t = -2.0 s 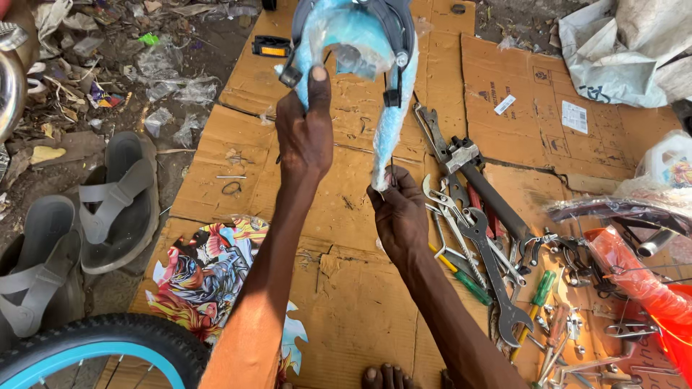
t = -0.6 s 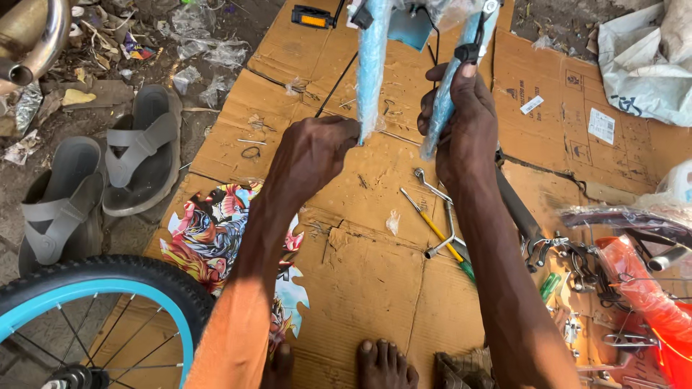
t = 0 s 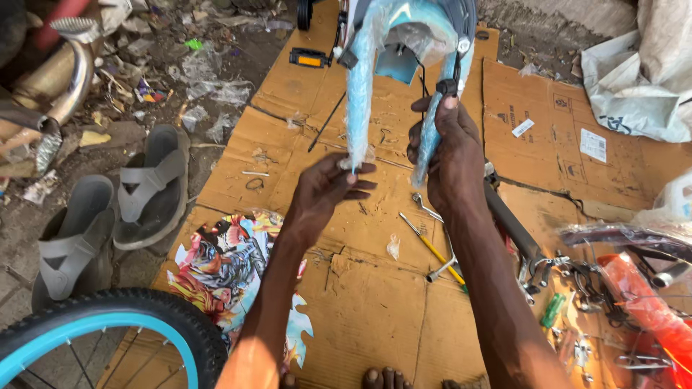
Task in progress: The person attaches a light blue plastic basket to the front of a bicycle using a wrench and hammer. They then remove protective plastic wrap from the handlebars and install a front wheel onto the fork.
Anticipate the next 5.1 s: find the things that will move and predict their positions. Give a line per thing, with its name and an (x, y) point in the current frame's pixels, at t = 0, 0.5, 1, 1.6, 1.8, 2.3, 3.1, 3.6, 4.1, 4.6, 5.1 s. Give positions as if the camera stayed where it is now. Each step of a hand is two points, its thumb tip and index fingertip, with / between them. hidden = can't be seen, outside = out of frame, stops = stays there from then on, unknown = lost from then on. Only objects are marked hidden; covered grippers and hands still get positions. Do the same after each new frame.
light blue bicycle with basket: (409, 38) (413, 51) (399, 51) (386, 61) (392, 61) (386, 70) (406, 57) (405, 56) (404, 46) (407, 48) (403, 56)
left hand: (352, 172)/(357, 157) (350, 172)/(352, 168) (336, 155)/(339, 150) (364, 133)/(340, 107) (376, 124)/(370, 124) (373, 104)/(359, 90) (384, 124)/(379, 130) (390, 103)/(388, 100) (382, 73)/(348, 46) (378, 107)/(370, 148) (378, 122)/(363, 156)
right hand: (453, 99)/(420, 110) (456, 104)/(423, 117) (438, 112)/(411, 129) (419, 130)/(401, 144) (427, 135)/(402, 146) (422, 140)/(400, 150) (444, 125)/(414, 139) (445, 129)/(413, 141) (446, 116)/(412, 130) (407, 205)/(431, 179) (451, 172)/(449, 181)

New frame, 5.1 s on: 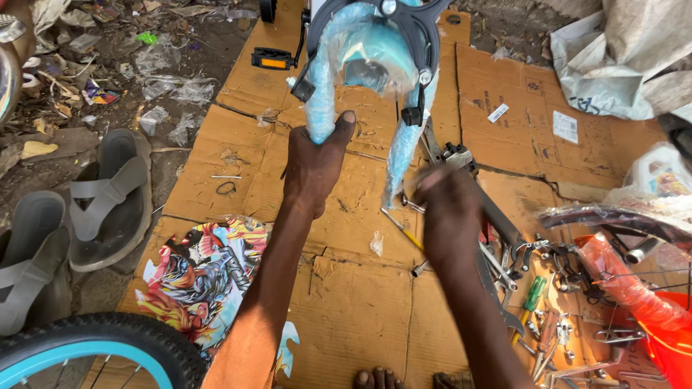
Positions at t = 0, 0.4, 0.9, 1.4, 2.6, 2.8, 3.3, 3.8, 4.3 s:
light blue bicycle with basket: (373, 45) (371, 46) (368, 49) (364, 40) (395, 60) (377, 57) (351, 44) (356, 46) (356, 52)
scrap of clear plastic wrap: (389, 198) (389, 198) (415, 190) (474, 100) hidden hidden hidden hidden hidden
left hand: (351, 117)/(338, 153) (348, 113)/(340, 144) (346, 105)/(334, 140) (343, 108)/(332, 139) (370, 118)/(360, 144) (358, 107)/(352, 136) (330, 92)/(320, 120) (336, 92)/(323, 119) (336, 97)/(327, 118)
right hand: (430, 165)/(428, 175) (404, 191)/(407, 173) (399, 190)/(402, 189) (462, 103)/(461, 104) (473, 133)/(474, 135) (633, 63)/(632, 51) (378, 174)/(382, 165) (402, 139)/(405, 142) (387, 165)/(398, 162)

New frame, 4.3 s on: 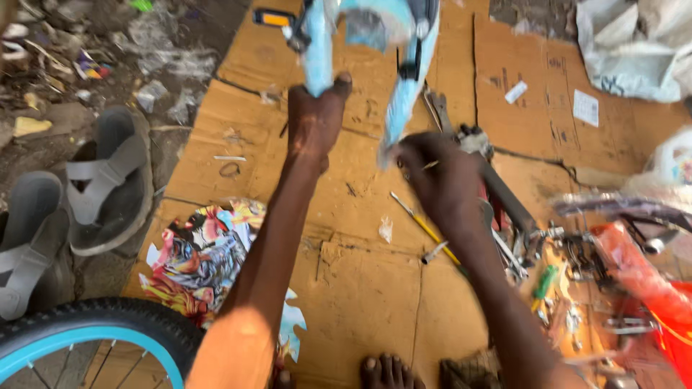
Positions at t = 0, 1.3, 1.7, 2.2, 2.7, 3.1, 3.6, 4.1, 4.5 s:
light blue bicycle with basket: (371, 22) (371, 18) (369, 25) (378, 25) (387, 34) (403, 34) (398, 43) (408, 53) (454, 12)
hammer with black handle: (501, 192) (501, 192) (501, 192) (501, 192) (501, 192) (501, 192) (501, 192) (501, 192) (490, 175)
left hand: (347, 73)/(337, 96) (350, 88)/(342, 114) (348, 90)/(343, 109) (352, 87)/(344, 108) (360, 94)/(350, 117) (375, 96)/(366, 124) (345, 99)/(360, 104) (396, 18)/(392, 14) (369, 76)/(367, 72)
right hand: (401, 149)/(413, 146) (467, 118)/(458, 103) (405, 141)/(405, 138) (422, 116)/(423, 81) (389, 119)/(389, 92) (399, 67)/(422, 54) (387, 91)/(402, 81) (395, 108)/(417, 75) (483, 172)/(498, 165)

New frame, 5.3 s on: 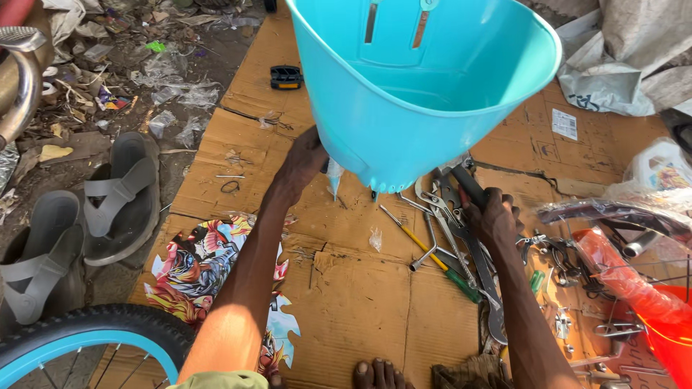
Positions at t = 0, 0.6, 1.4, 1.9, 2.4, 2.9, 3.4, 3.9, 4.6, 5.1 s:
light blue bicycle with basket: (405, 92) (400, 104) (415, 44) (411, 49) (403, 51) (413, 57) (396, 60) (403, 56) (371, 69) (311, 88)
hammer with black handle: (474, 192) (470, 187) (436, 192) (428, 196) (409, 197) (399, 205) (389, 212) (387, 230) (384, 256) (403, 284)
left hand: (336, 138)/(338, 137) (336, 131)/(340, 126) (400, 0)/(401, 10) (392, 6)/(394, 27) outside/(387, 25) (398, 3)/(397, 32) (388, 11)/(395, 35) (384, 16)/(396, 37) (349, 28)/(367, 49) (283, 86)/(300, 109)
right hand: (464, 205)/(488, 197) (463, 200)/(478, 193) (390, 208)/(402, 209) (391, 210)/(399, 212) (371, 216)/(380, 212) (603, 276)/(609, 281) (360, 239)/(370, 239) unknown

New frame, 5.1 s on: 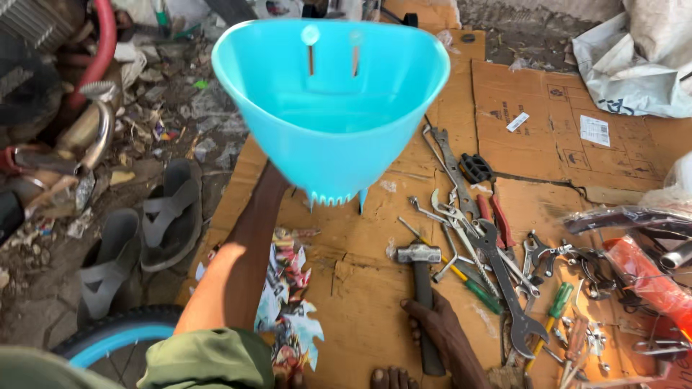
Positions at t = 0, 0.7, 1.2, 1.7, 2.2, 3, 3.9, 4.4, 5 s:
light blue bicycle with basket: (333, 113) (353, 120) (368, 113) (353, 107) (371, 110) (354, 105) (382, 125) (388, 111) (379, 105)
hammer with black handle: (424, 294) (428, 296) (438, 297) (577, 255) (465, 228) (450, 243) (458, 256) (445, 255) (445, 255)
left hand: (308, 114)/(324, 132) (290, 168)/(315, 180) (311, 144)/(325, 144) (313, 122)/(334, 142) (327, 138)/(341, 148) (318, 141)/(327, 146) (324, 160)/(336, 170) (324, 160)/(341, 166) (330, 143)/(344, 151)
right hand: (404, 303)/(412, 304) (408, 303)/(418, 308) (423, 305)/(431, 307) (551, 224)/(557, 230) (448, 236)/(456, 238) (430, 248)/(438, 250) (447, 262)/(469, 264) (410, 197)/(423, 171) (429, 167)/(426, 158)

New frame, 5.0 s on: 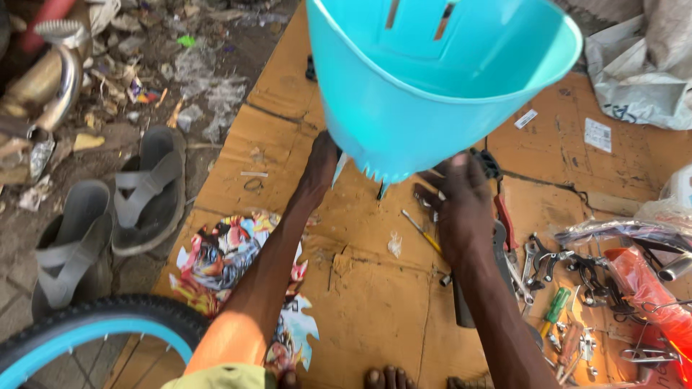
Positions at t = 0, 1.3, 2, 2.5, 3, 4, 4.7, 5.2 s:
light blue bicycle with basket: (422, 86) (410, 103) stops
bicycle wheel with blue rim: (97, 351) outside (187, 248) (228, 218) (221, 222) (287, 229) (292, 248) (297, 217)
colourful printed wheel cover sheet: (229, 270) (242, 299) (205, 375) stops
left hand: (336, 123)/(350, 133) outside/(287, 382) (274, 306)/(255, 290) (252, 112)/(240, 118) unknown
right hand: (453, 162)/(446, 151) (280, 305)/(277, 252) (337, 219)/(327, 216) (297, 208)/(295, 190) (307, 211)/(305, 187) (362, 235)/(350, 216) (352, 211)/(341, 199) (352, 199)/(346, 192)

